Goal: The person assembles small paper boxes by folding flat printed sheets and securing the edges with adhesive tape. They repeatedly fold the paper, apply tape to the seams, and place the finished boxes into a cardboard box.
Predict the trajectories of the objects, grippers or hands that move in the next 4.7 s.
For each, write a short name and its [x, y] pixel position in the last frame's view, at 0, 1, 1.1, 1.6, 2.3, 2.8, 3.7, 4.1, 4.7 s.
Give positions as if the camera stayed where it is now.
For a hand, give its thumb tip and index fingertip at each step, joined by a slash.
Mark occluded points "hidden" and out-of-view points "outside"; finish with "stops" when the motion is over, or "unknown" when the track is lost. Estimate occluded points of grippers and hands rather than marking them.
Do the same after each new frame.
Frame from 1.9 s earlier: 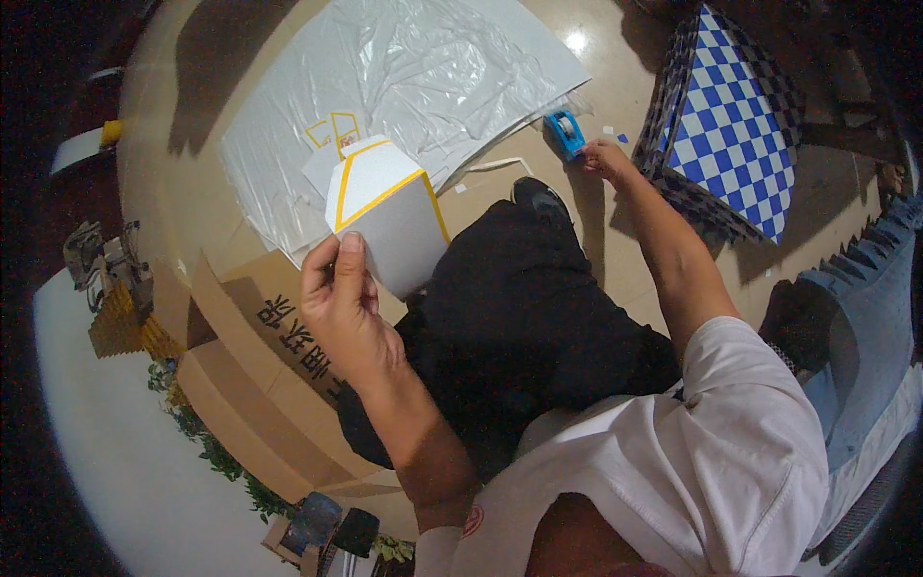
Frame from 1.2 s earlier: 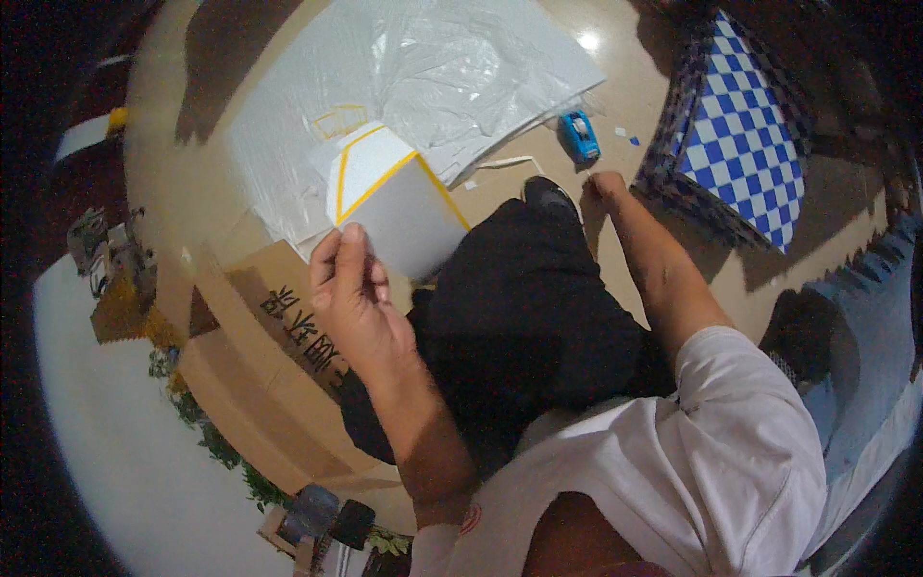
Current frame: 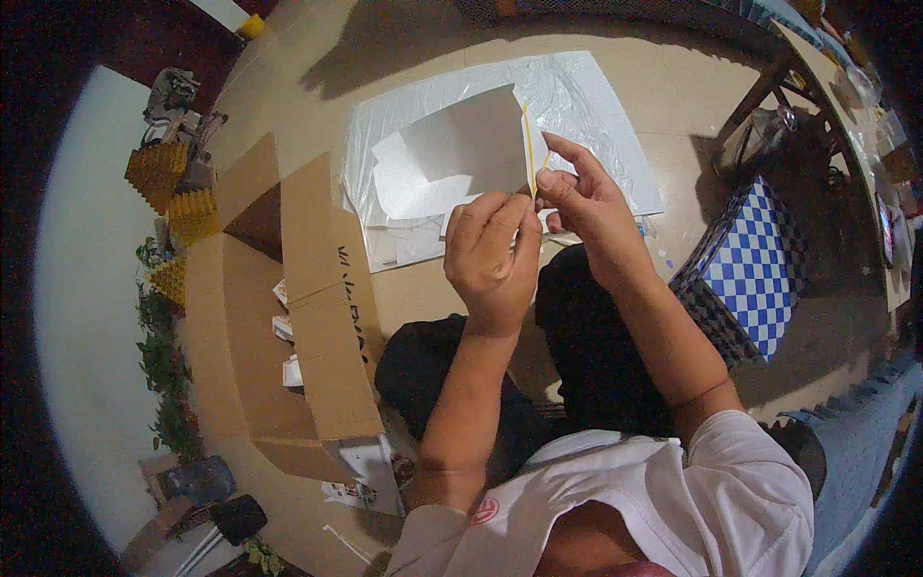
white paper box with yellow trim: [454, 156] [530, 185] [530, 187] [529, 271] [592, 252] [584, 251] [616, 332] [589, 338] [597, 357]
left hand: [523, 208]/[523, 199] [474, 206]/[473, 195] [470, 206]/[473, 195] [508, 228]/[504, 223] [575, 306]/[569, 295] [606, 329]/[599, 325] [602, 289]/[596, 262] [598, 280]/[599, 269] [599, 320]/[597, 311]
right hand: [540, 176]/[542, 147] [580, 162]/[573, 134] [582, 162]/[574, 139] [542, 252]/[528, 210] [595, 300]/[582, 280] [640, 278]/[633, 193] [607, 301]/[604, 241] [606, 313]/[622, 256] [628, 318]/[626, 291]

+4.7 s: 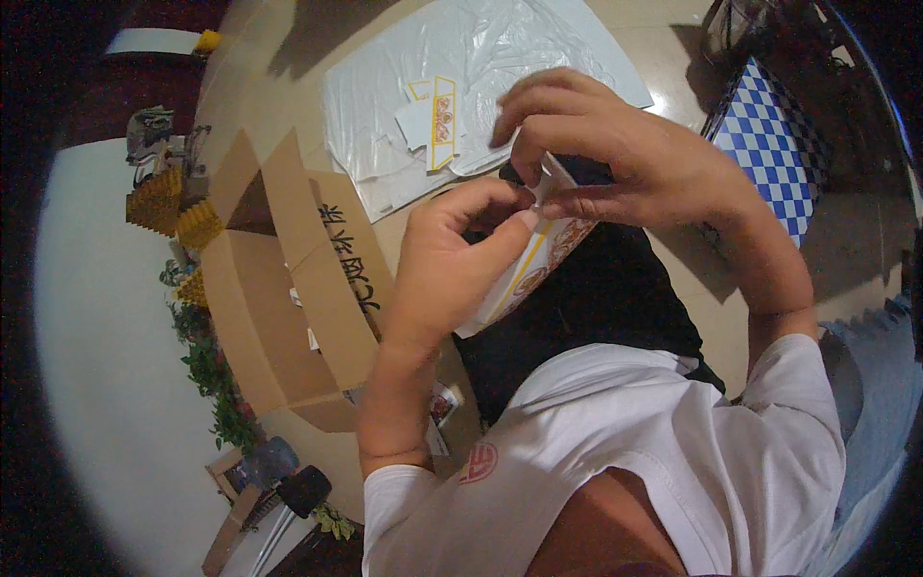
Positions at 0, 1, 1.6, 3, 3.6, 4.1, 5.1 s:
white paper box with yellow trim: [531, 257] [527, 253] [534, 265] [517, 187] [480, 154] [452, 127] [465, 124]
left hand: [527, 215]/[528, 206] [549, 181]/[557, 192] [553, 226]/[555, 207] [471, 122]/[477, 107] [425, 99]/[424, 88] [416, 106]/[413, 104] [438, 105]/[431, 105]
right hand: [560, 207]/[541, 176] [560, 193]/[522, 138] [563, 188]/[534, 159] [524, 148]/[506, 93] [481, 101]/[467, 57] [645, 162]/[646, 155] [637, 169]/[634, 172]

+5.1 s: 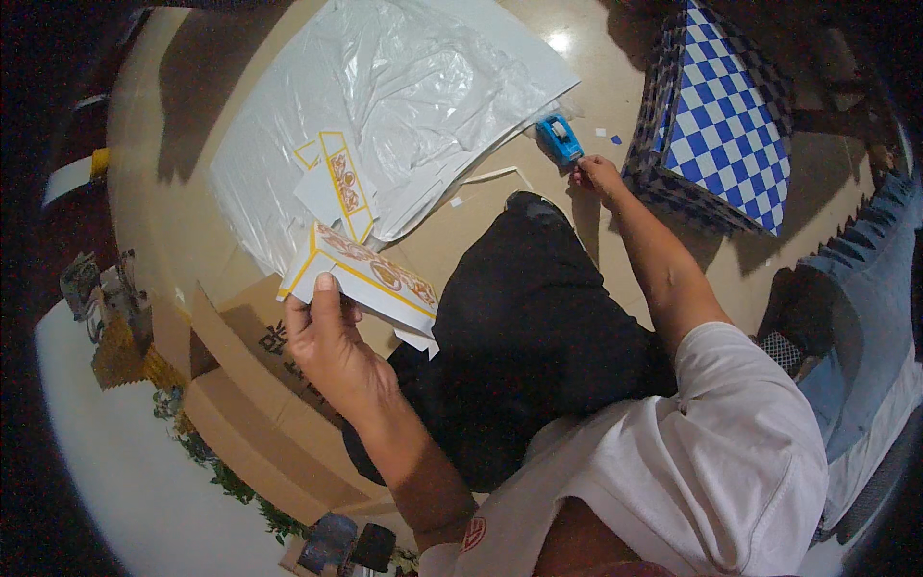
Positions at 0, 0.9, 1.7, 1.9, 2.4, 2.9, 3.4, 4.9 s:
white paper box with yellow trim: [366, 280] [260, 320] [256, 385] [257, 384] [260, 370] [304, 388] [298, 375] [308, 363]
left hand: [322, 279]/[315, 271] [295, 308]/[299, 309] [298, 361]/[274, 363] [300, 366]/[277, 363] [280, 369]/[279, 349] [232, 385]/[238, 366] [232, 375]/[236, 352] [345, 322]/[338, 288]
right hand: [577, 160]/[574, 164] [284, 318]/[259, 240] [269, 365]/[268, 322] [265, 361]/[268, 320] [280, 359]/[275, 320] [318, 348]/[298, 304] [356, 402]/[307, 322] [371, 258]/[330, 274]

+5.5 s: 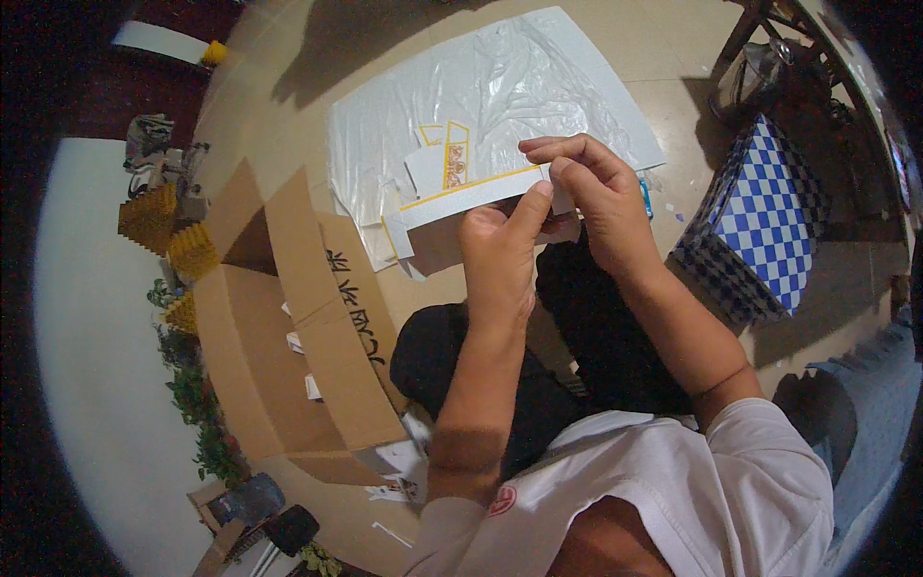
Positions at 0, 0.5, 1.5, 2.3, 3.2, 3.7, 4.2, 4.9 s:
white paper box with yellow trim: [469, 209] [469, 211] [494, 192] [501, 191] [484, 180] [473, 188] [472, 187] [474, 202]
left hand: [543, 186]/[539, 167] [539, 185]/[541, 170] [519, 208]/[512, 191] [524, 200]/[512, 189] [556, 202]/[557, 200] [566, 210]/[563, 208] [565, 211]/[563, 212] [564, 204]/[563, 201]
right hand: [558, 162]/[539, 157] [559, 157]/[538, 157] [644, 217]/[646, 213] [645, 226]/[643, 230] [564, 194]/[559, 182] [566, 201]/[562, 174] [566, 199]/[570, 178] [566, 193]/[570, 198]

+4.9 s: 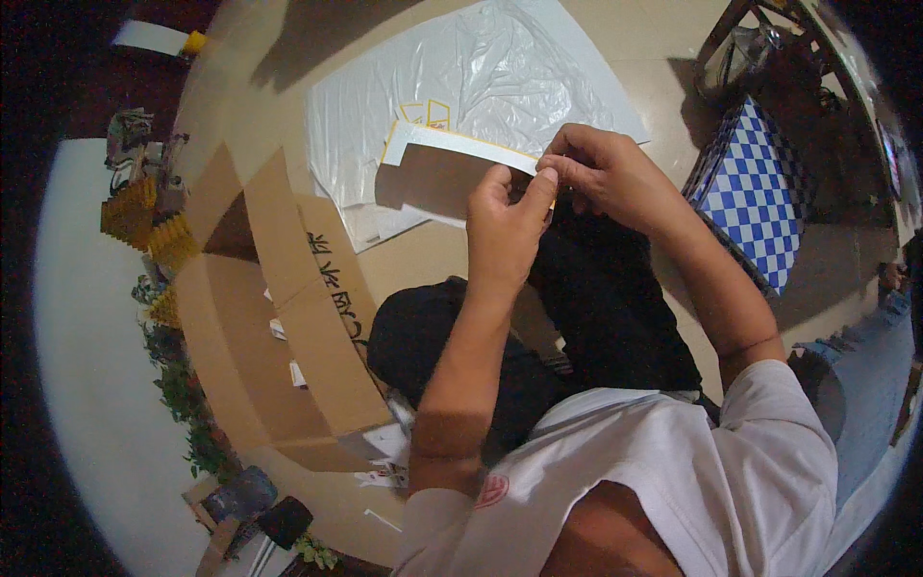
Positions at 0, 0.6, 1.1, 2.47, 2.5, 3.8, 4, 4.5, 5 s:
white paper box with yellow trim: [454, 173] [450, 173] [440, 187] [446, 219] [446, 219] [471, 166] [431, 200] [445, 219] [491, 234]
left hand: [547, 174]/[546, 171] [542, 172]/[541, 170] [497, 163]/[510, 158] [493, 185]/[500, 173] [497, 186]/[505, 174] [321, 252]/[304, 205] [310, 248]/[331, 191] [354, 200]/[393, 189] [483, 227]/[462, 197]
right hand: [549, 163]/[553, 169] [548, 161]/[540, 166] [543, 161]/[527, 155] [535, 160]/[498, 154] [540, 157]/[504, 150] [546, 108]/[514, 129] [521, 124]/[486, 159] [496, 201]/[482, 170] [494, 204]/[494, 207]

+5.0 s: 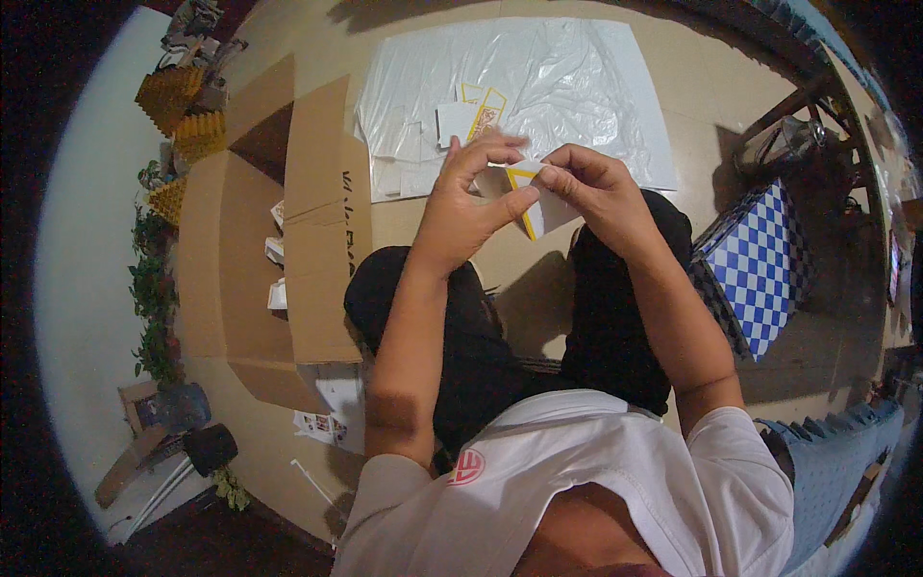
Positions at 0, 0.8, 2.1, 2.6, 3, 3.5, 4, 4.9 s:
white paper box with yellow trim: [531, 199] [519, 189] [486, 186] [537, 201] [515, 208] [509, 208] [518, 215] [499, 193]
left hand: [525, 191]/[516, 159] [511, 182]/[503, 163] [377, 167]/[398, 166] [449, 165]/[433, 134] [500, 196]/[495, 184] [503, 189]/[495, 177] [512, 189]/[499, 183] [468, 181]/[454, 186]
right hand: [544, 171]/[540, 177] [528, 187]/[531, 167] [601, 129]/[555, 138] [549, 159]/[538, 154] [524, 184]/[521, 166] [522, 194]/[521, 173] [530, 187]/[532, 177] [519, 172]/[528, 162]

